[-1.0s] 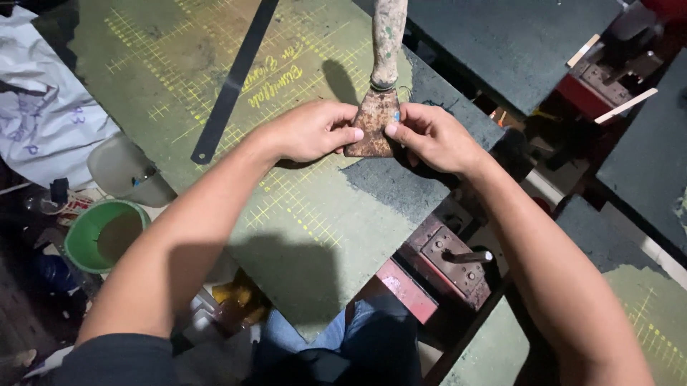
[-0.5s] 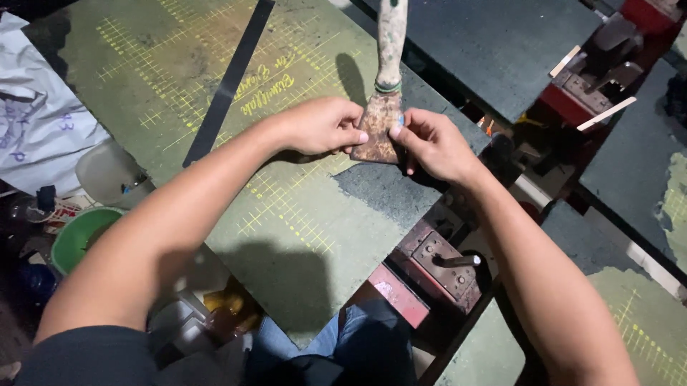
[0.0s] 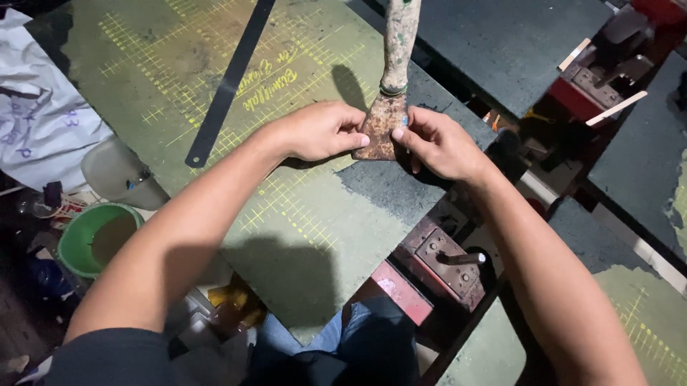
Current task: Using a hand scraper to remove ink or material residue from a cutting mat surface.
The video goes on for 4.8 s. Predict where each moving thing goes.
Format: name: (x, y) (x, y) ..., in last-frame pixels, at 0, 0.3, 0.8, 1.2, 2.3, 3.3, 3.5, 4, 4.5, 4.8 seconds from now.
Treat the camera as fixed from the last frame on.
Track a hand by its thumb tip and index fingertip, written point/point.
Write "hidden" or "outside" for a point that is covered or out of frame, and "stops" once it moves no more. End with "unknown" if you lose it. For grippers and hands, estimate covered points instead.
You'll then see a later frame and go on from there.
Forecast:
rusty hand scraper with paint-stained handle: (393, 89) (393, 92) (406, 59) (410, 82) (417, 95) (407, 98) (406, 93) (406, 95) (409, 101) (412, 101)
left hand: (363, 142)/(358, 147) (364, 143)/(359, 149) (372, 116)/(362, 124) (374, 140)/(373, 138) (377, 139)/(376, 143) (370, 141)/(366, 140) (368, 140)/(364, 140) (376, 141)/(360, 144) stops
right hand: (392, 135)/(401, 140) (390, 139)/(399, 144) (406, 111)/(412, 124) (412, 122)/(413, 138) (410, 136)/(411, 145) (404, 130)/(406, 139) (402, 130)/(405, 139) (403, 130)/(405, 137) (404, 131)/(410, 138) (403, 134)/(409, 142)

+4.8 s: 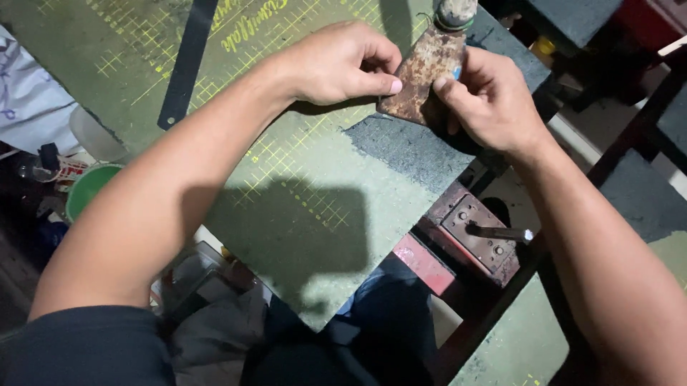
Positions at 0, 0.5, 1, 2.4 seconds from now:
rusty hand scraper with paint-stained handle: (448, 30) (449, 36) (444, 31) (434, 36)
left hand: (400, 87)/(379, 93) (401, 93)/(382, 97) (396, 89)/(374, 91) (384, 85)/(364, 94)

